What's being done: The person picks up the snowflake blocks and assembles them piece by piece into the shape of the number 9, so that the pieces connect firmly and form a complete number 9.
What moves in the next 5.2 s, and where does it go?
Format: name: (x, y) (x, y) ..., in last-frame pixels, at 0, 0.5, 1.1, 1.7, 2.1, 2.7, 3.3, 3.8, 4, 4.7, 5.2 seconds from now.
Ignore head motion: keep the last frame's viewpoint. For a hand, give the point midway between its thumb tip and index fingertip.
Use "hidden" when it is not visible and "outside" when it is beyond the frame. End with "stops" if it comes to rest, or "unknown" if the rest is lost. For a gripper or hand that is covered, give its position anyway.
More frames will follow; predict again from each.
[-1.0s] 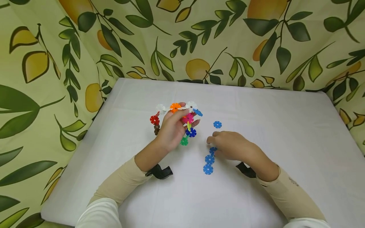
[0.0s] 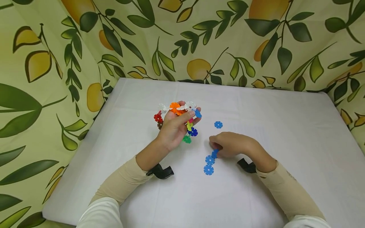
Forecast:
multicolored snowflake block ring: (176, 123) (176, 122) (180, 123) (182, 126) (183, 125) (178, 124) (181, 125) (175, 124) stops
blue snowflake block: (197, 114) (198, 116) (202, 119) (205, 119) (203, 119) (200, 117) (204, 119) (198, 112) (199, 115) (200, 117) (203, 118)
blue snowflake block: (215, 153) (210, 123) (210, 125) (212, 122) (208, 123) (207, 122) (211, 123) (203, 116) (205, 120) (208, 126) (210, 124)
left hand: (190, 108) (190, 107) (194, 111) (198, 112) (197, 111) (193, 109) (200, 113) (192, 106) (195, 109) (197, 111) (198, 113)
right hand: (219, 155) (212, 130) (212, 133) (214, 129) (213, 127) (211, 129) (211, 131) (218, 143) (209, 133) (210, 131) (212, 131)

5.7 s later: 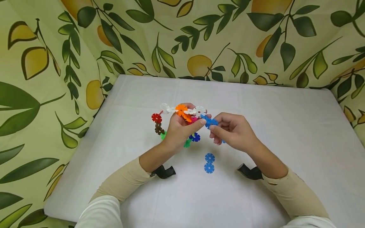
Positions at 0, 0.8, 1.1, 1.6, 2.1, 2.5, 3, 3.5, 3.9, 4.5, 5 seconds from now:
blue snowflake block: (204, 118) (202, 117) (202, 117) (198, 111) (199, 113) (198, 113) (200, 113) (200, 115) (200, 117) (203, 122) hidden
blue snowflake block: (212, 123) (208, 124) (209, 123) (204, 115) (207, 119) (205, 118) (207, 118) (209, 120) (208, 121) (206, 128) (200, 148)
blue snowflake block: (224, 140) (224, 140) (223, 139) (213, 126) (212, 127) (214, 127) (215, 126) (216, 126) (215, 128) (208, 135) (195, 154)
left hand: (201, 113) (197, 107) (196, 107) (190, 102) (192, 105) (191, 104) (197, 110) (205, 118) (205, 122) (203, 127) (198, 145)
right hand: (213, 130) (225, 142) (223, 141) (216, 125) (215, 125) (216, 124) (216, 124) (217, 125) (216, 126) (210, 126) (202, 135)

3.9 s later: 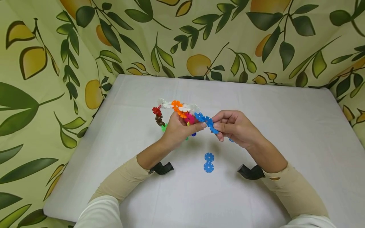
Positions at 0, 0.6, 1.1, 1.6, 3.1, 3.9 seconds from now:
multicolored snowflake block ring: (175, 120) (174, 118) (179, 123) (184, 124) (209, 98) (218, 84)
blue snowflake block: (200, 117) (202, 122) hidden hidden (218, 123) (217, 120)
blue snowflake block: (208, 121) (205, 128) (199, 148) (199, 149) (214, 130) (209, 121)
blue snowflake block: (214, 128) (207, 134) (194, 153) (194, 154) (209, 135) (201, 125)
blue snowflake block: (209, 167) (209, 167) (209, 167) (209, 167) (205, 160) (194, 128)
left hand: (204, 122) (202, 126) (197, 144) (198, 147) (209, 165) (202, 130)
right hand: (215, 126) (209, 125) (201, 135) (201, 132) (226, 104) (231, 97)

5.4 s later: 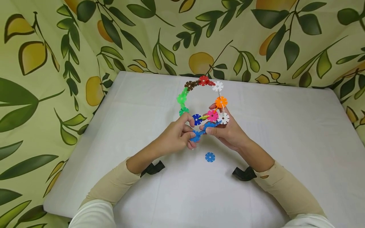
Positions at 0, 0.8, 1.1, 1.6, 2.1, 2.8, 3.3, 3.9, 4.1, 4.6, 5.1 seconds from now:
multicolored snowflake block ring: (202, 100) (203, 100) (206, 94) (217, 83) (231, 73) (233, 72) (238, 70) (239, 70) (238, 70) (235, 73) (236, 73)
blue snowflake block: (217, 124) (218, 123) (219, 118) (231, 110) (242, 106) (244, 108) (247, 104) (246, 103) (245, 104) stops
blue snowflake block: (209, 127) (211, 126) (212, 122) (223, 114) (234, 110) (235, 111) (238, 107) (238, 104) (237, 105) (234, 108) (234, 109)
blue snowflake block: hidden hidden hidden (216, 119) (225, 114) (226, 116) (228, 112) (228, 109) (228, 110) (225, 113) (225, 113)
blue snowflake block: (196, 136) (198, 136) (200, 132) (208, 123) (218, 118) (217, 120) (220, 115) (220, 112) (218, 113) (217, 116) (216, 116)
blue snowflake block: (235, 138) (235, 138) (235, 138) (235, 138) (235, 138) (227, 143) (207, 117) (209, 116) (209, 118) stops
left hand: (196, 132) (197, 133) (199, 132) (195, 121) (238, 142) (230, 147) (209, 123) (209, 120) (209, 120) (208, 123) (209, 123)
right hand: (209, 119) (211, 118) (213, 113) (225, 104) (237, 94) (238, 95) (241, 93) (242, 92) (241, 93) (237, 97) (238, 97)

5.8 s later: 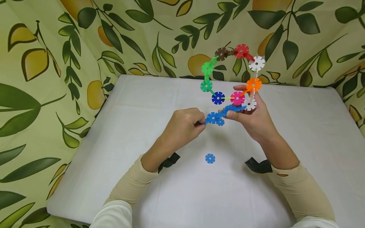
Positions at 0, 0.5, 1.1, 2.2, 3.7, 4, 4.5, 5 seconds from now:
multicolored snowflake block ring: (230, 75) (234, 73) (236, 71) (235, 77) (253, 64) (250, 67) (247, 70) (239, 75)
blue snowflake block: (241, 108) (243, 108) (244, 106) (252, 106) (260, 103) (259, 105) (257, 106) (252, 103)
blue snowflake block: (231, 110) (232, 109) (233, 107) (244, 110) (252, 106) (250, 107) (248, 108) (245, 107)
blue snowflake block: (222, 114) (223, 113) (224, 111) (237, 116) (241, 110) (239, 112) stops
blue snowflake block: (213, 118) (213, 117) (214, 115) (231, 122) (231, 115) stops
blue snowflake block: (205, 122) (205, 121) (206, 119) (224, 128) (222, 119) (220, 119) (219, 122) (221, 120)
blue snowflake block: (220, 122) (220, 122) (220, 122) (220, 124) (213, 121) (211, 121) (210, 123) (213, 124)
left hand: (206, 125) (207, 124) (210, 122) (222, 125) (213, 128) (212, 128) (212, 129) (216, 124)
right hand: (233, 100) (235, 99) (237, 96) (244, 98) (253, 92) (252, 93) (248, 94) (246, 95)

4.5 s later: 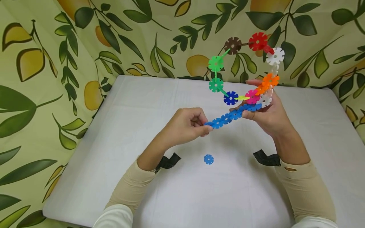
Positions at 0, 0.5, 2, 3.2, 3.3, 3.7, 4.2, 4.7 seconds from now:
multicolored snowflake block ring: (245, 70) (237, 75) (246, 71) (265, 59) (265, 59) (263, 60) (259, 61) (255, 63)
blue snowflake block: (255, 107) (251, 103) (261, 101) (271, 96) (271, 96) (269, 97) (266, 98) (262, 100)
blue snowflake block: (246, 109) (243, 107) (252, 104) (260, 98) (260, 98) (259, 98) (255, 100) (251, 102)
blue snowflake block: (236, 115) (235, 112) (244, 111) (249, 103) (249, 103) (247, 103) (244, 105) (241, 107)
blue snowflake block: (226, 118) (228, 116) (235, 116) (239, 105) (239, 105) (238, 106) (235, 108) (231, 110)
blue snowflake block: (217, 123) (220, 121) (226, 121) (229, 108) (229, 108) (228, 110) (225, 111) (222, 113)
blue snowflake block: (209, 124) (212, 125) (217, 125) (219, 111) (219, 112) (218, 112) (216, 113) (212, 116)
blue snowflake block: (209, 159) (209, 159) (215, 140) (207, 116) (207, 116) (206, 116) (205, 118) (203, 120)
left hand: (211, 130) (215, 125) (217, 145) (209, 118) (208, 118) (208, 119) (207, 119) (204, 120)
right hand: (247, 95) (245, 95) (254, 92) (267, 85) (267, 85) (265, 86) (261, 87) (256, 90)

